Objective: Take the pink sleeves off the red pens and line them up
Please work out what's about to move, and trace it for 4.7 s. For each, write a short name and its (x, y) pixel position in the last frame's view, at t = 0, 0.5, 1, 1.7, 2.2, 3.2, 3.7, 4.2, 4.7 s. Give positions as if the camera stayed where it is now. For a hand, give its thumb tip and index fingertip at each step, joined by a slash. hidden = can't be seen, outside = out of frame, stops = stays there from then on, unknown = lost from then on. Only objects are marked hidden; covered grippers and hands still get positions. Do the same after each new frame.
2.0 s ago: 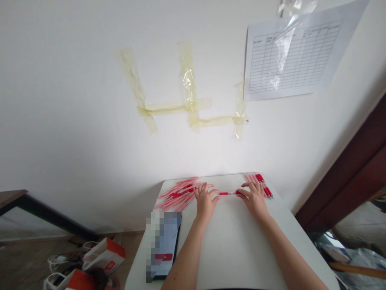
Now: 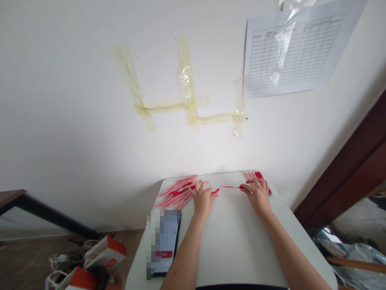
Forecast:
short red pen grip sleeve: (216, 191) (215, 190) (216, 191) (216, 190) (215, 190) (215, 190) (216, 191) (221, 198) (227, 205)
left hand: (216, 195)/(215, 195) (216, 194)/(214, 194) (215, 194)/(213, 194) (210, 194)/(212, 194) (206, 193)/(208, 193) (208, 194)/(208, 194) (210, 192)/(208, 191) (221, 196)/(220, 194) (231, 209)/(227, 207)
right hand: (242, 188)/(241, 186) (242, 188)/(241, 186) (242, 188)/(241, 186) (237, 191)/(236, 191) stops

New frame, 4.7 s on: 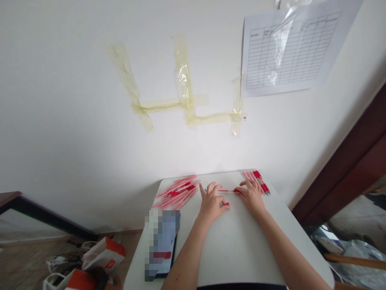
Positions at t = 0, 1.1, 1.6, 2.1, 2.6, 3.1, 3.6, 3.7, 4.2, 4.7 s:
short red pen grip sleeve: (226, 205) (202, 185) (200, 186) (201, 186) (201, 187) hidden hidden hidden hidden (202, 188)
left hand: (229, 208)/(226, 207) (202, 186)/(202, 185) (200, 189)/(202, 184) (201, 190)/(203, 184) (202, 191)/(203, 183) (215, 195)/(216, 189) (217, 194)/(216, 193) (217, 194)/(217, 194) (215, 193)/(217, 192) (217, 193)/(223, 194)

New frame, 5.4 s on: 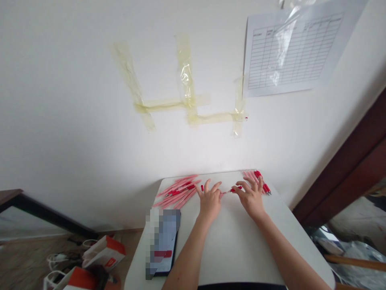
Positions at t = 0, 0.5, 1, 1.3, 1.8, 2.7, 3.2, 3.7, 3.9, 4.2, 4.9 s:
red pen with clear barrel: (232, 190) (230, 192) (232, 192) (232, 191) (232, 191) (231, 190) (237, 187) (241, 185) (242, 183) (244, 183) (237, 190)
red ink refill: (225, 193) (223, 193) (224, 191) (224, 191) (225, 192) (222, 192) (222, 190) (220, 187) (217, 186) (213, 183) (215, 184)
left hand: (219, 194)/(222, 197) (216, 193)/(219, 196) (220, 191)/(220, 193) (220, 192)/(222, 192) (221, 194)/(224, 196) (220, 193)/(221, 194) (218, 193)/(218, 193) (213, 191)/(215, 191) (210, 189)/(211, 189) (206, 188)/(207, 187) (210, 189)/(210, 189)
right hand: (237, 190)/(231, 188) (232, 191)/(230, 191) (234, 189)/(234, 192) (234, 189)/(233, 191) (236, 189)/(234, 188) (235, 189)/(232, 189) (240, 187)/(239, 185) (244, 185)/(242, 184) (246, 183)/(244, 183) (248, 182)/(247, 182) (240, 190)/(239, 190)

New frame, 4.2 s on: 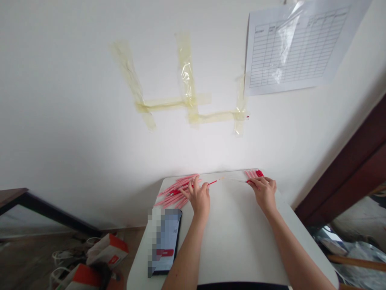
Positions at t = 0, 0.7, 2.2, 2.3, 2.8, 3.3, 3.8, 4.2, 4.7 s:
red pen with clear barrel: (246, 182) (239, 189) (240, 189) (239, 189) (239, 189) (239, 188) (237, 189) (234, 190) (234, 188)
left hand: (207, 188)/(209, 186) (212, 188)/(212, 188) (223, 195)/(222, 189) (223, 195)/(223, 189) (223, 195)/(223, 189) (222, 195)/(222, 189) (220, 192)/(219, 185) (221, 193)/(222, 193) (220, 193)/(222, 193)
right hand: (250, 181)/(248, 182) (241, 190)/(240, 190) (241, 188)/(241, 189) (241, 188)/(241, 189) (241, 188)/(241, 189) (241, 188)/(241, 189) (239, 189)/(238, 187) (240, 187)/(240, 180) (240, 187)/(240, 184)

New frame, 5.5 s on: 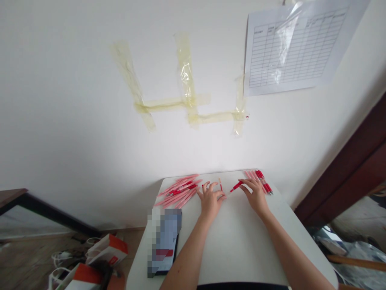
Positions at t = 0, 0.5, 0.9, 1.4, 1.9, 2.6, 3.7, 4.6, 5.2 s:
left hand: (225, 198)/(225, 196) (224, 197)/(224, 191) (221, 193)/(223, 194) (220, 192)/(223, 188) (223, 194)/(228, 190) (220, 195)/(225, 197) (220, 190)/(225, 194) (226, 195)/(231, 190) (223, 193)/(226, 196)
right hand: (240, 186)/(238, 181) (245, 182)/(245, 179) (242, 184)/(241, 181) (235, 191)/(232, 191) (234, 192)/(230, 189) (235, 193)/(234, 197) (234, 189)/(232, 187) (237, 190)/(238, 198) (234, 191)/(233, 191)

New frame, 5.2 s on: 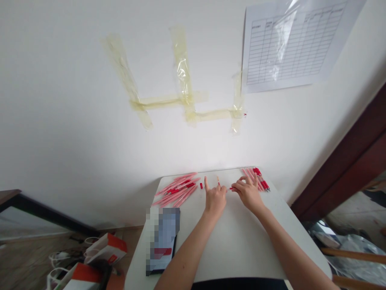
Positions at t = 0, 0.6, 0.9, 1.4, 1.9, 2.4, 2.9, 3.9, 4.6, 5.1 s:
red pen with clear barrel: (231, 188) (231, 186) (238, 186) (239, 187) (239, 187) (237, 189) (237, 188) (236, 187) (233, 190) (231, 191)
short red pen grip sleeve: (201, 186) (201, 186) (201, 186) (201, 186) (202, 185) (202, 186) (202, 186) (216, 186) (217, 187) (222, 191)
left hand: (221, 190)/(224, 193) (220, 188)/(218, 181) (208, 185)/(206, 179) (204, 186)/(200, 180) (202, 187)/(200, 180) (202, 187)/(200, 180) (202, 187)/(200, 180) (215, 189)/(218, 184) (217, 190)/(219, 188) (224, 192)/(225, 190)
right hand: (232, 188)/(231, 189) (233, 188)/(231, 186) (238, 184)/(238, 183) (238, 186)/(238, 187) (237, 188)/(239, 188) (236, 188)/(238, 188) (236, 188)/(238, 188) (235, 188)/(233, 186) (233, 190)/(232, 188) (231, 191)/(230, 190)

